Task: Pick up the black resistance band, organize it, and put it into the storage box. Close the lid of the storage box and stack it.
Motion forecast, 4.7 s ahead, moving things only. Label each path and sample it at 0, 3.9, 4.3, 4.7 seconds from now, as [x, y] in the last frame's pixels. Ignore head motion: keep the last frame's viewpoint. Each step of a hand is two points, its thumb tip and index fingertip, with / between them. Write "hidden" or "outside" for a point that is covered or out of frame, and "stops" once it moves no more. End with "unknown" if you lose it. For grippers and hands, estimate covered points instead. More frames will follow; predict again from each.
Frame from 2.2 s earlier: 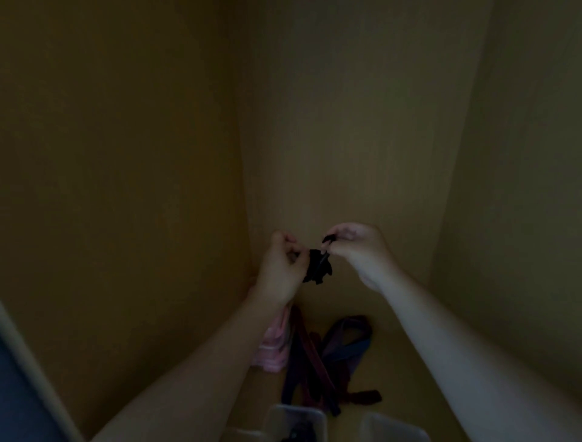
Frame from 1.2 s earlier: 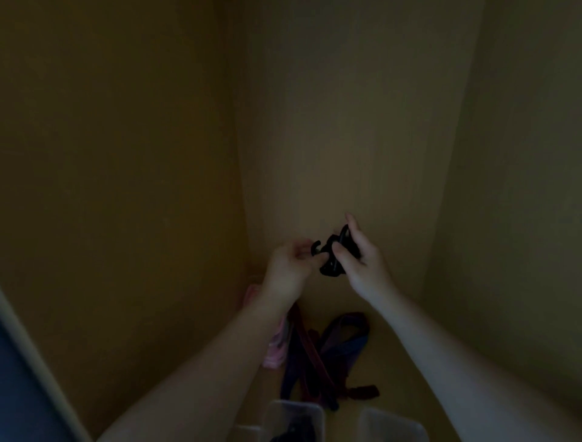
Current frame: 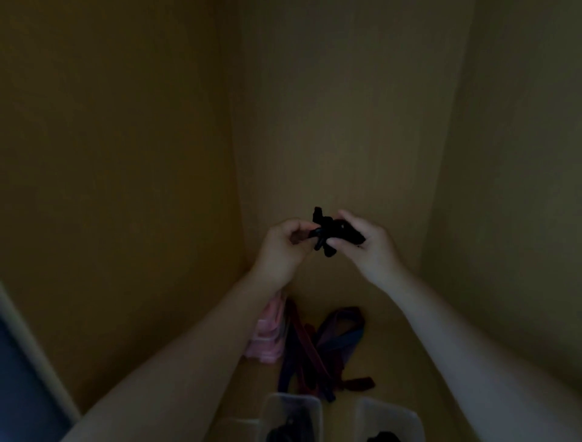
black resistance band: [334, 231] [389, 426] stops
right hand: [328, 239]/[334, 208] outside outside outside

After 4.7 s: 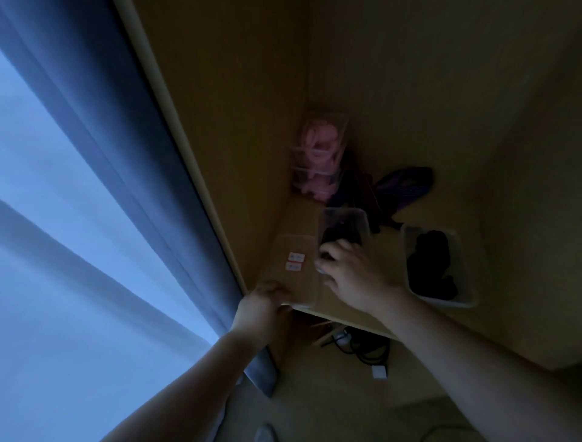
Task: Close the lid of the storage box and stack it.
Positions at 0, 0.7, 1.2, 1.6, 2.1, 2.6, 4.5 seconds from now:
clear lid with label: [294, 262] [291, 266] [288, 257] [290, 234] [326, 205] [421, 219] [449, 244]
clear lid with label: [291, 274] [289, 277] [287, 296] [292, 285] [298, 269] stops
left hand: [288, 310]/[290, 306] [269, 307]/[267, 296] [273, 303]/[270, 291] [270, 301]/[272, 299] [300, 209]/[310, 219] [383, 237]/[388, 246] [414, 245]/[418, 236]
right hand: [324, 278]/[315, 261] [305, 300]/[302, 303] [301, 286]/[302, 287] [302, 265]/[302, 266] [346, 248]/[346, 248] [448, 209]/[445, 193] [474, 250]/[476, 234]

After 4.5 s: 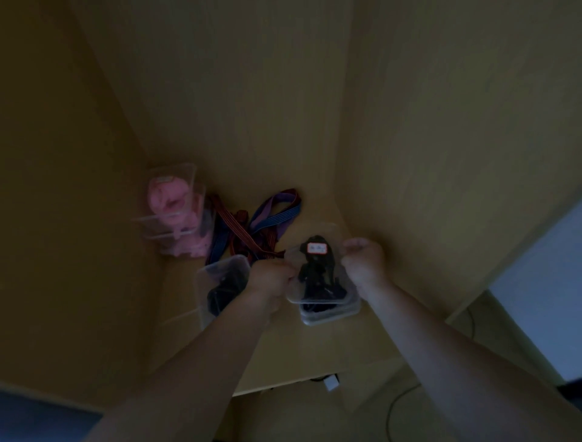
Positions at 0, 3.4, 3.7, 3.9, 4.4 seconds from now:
clear storage box with black bands: [327, 292] [331, 325] stops
clear lid with label: [319, 269] [327, 312] stops
right hand: [343, 261]/[340, 246] [341, 307]/[334, 279] [339, 314]/[333, 273] [338, 302]/[331, 274] [330, 301]/[331, 275]

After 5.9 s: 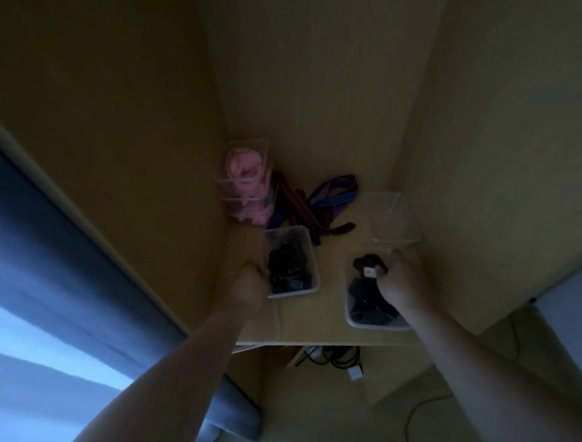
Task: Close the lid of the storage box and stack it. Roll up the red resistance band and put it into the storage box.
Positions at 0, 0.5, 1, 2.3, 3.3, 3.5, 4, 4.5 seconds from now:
black resistance band: [367, 272] [341, 237] [283, 237] [262, 230] [236, 233] stops
clear storage box with black bands: [374, 293] [347, 252] [286, 250] [261, 245] [235, 243] stops
clear storage box with black clips and straps: [290, 262] [290, 262] [290, 262] [266, 281] [237, 283] stops
clear lid with label: [375, 286] [348, 246] [285, 245] [259, 239] [234, 238] stops
clear lid with label: [257, 317] [255, 319] [244, 329] [235, 347] [303, 341] [314, 320] [300, 279] [315, 277]
empty clear storage box: [393, 219] [393, 219] [393, 219] [393, 219] [393, 219] [393, 219] [390, 212] [375, 238]
left hand: [251, 288]/[256, 289] [263, 274]/[265, 275] [257, 250]/[264, 269] [222, 384]/[247, 337] [298, 369]/[306, 330] [306, 345]/[319, 308] [311, 304]/[309, 307] [323, 266]/[329, 272]
right hand: [379, 265]/[388, 252] [370, 226]/[361, 218] [301, 219]/[300, 230] [270, 242]/[267, 244] [303, 241]/[306, 252] [333, 250]/[329, 254] [380, 241]/[374, 239] [348, 285]/[348, 278]

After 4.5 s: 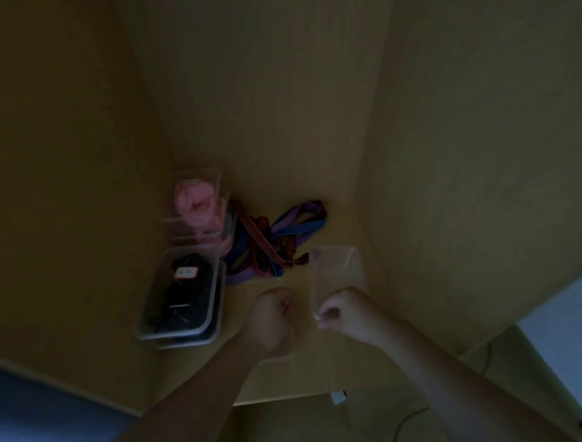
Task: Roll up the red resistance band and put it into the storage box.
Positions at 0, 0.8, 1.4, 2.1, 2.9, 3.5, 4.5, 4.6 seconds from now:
clear lid with label: [276, 326] [249, 276] stops
empty clear storage box: [337, 276] [317, 241] stops
red striped resistance band: [259, 238] [260, 235] [276, 172] [260, 129] [254, 89] outside [264, 29] [268, 50]
left hand: [288, 305]/[294, 312] [273, 279]/[279, 273] [290, 210]/[279, 201] [256, 123]/[262, 112] [245, 64]/[226, 43] outside [256, 8]/outside [264, 50]/[265, 44]
right hand: [315, 325]/[315, 316] [271, 257]/[271, 249] [276, 160]/[276, 152] [257, 150]/[250, 122] [246, 102]/[248, 81] [242, 21]/outside [257, 21]/[255, 23] [261, 40]/[258, 42]

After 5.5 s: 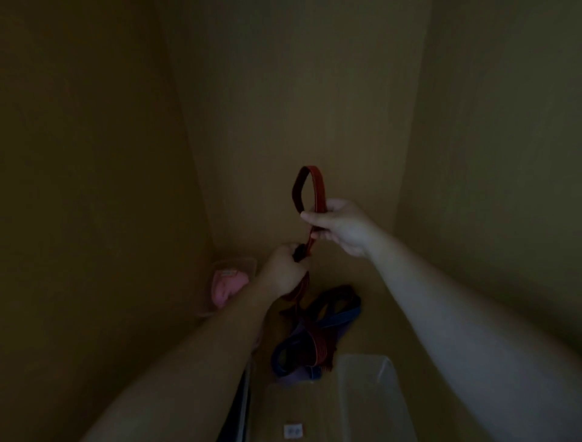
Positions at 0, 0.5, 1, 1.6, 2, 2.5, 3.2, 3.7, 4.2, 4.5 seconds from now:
red striped resistance band: [310, 214] [296, 211] [305, 220] [300, 220] [292, 218] [306, 213] [309, 213] [313, 237] [304, 213] [310, 234]
left hand: [314, 255]/[315, 255] [296, 201]/[295, 211] [288, 202]/[284, 214] [306, 201]/[306, 200] [291, 208]/[291, 203] [298, 216]/[312, 203] [319, 213]/[317, 213] [311, 246]/[313, 240] [314, 224]/[313, 216] [304, 244]/[307, 231]
right hand: [300, 217]/[302, 213] [286, 269]/[288, 261] [331, 257]/[332, 258] [291, 254]/[286, 236] [303, 228]/[287, 219] [310, 212]/[303, 200] [315, 227]/[319, 238] [312, 223]/[308, 243] [314, 218]/[309, 230] [314, 209]/[311, 241]

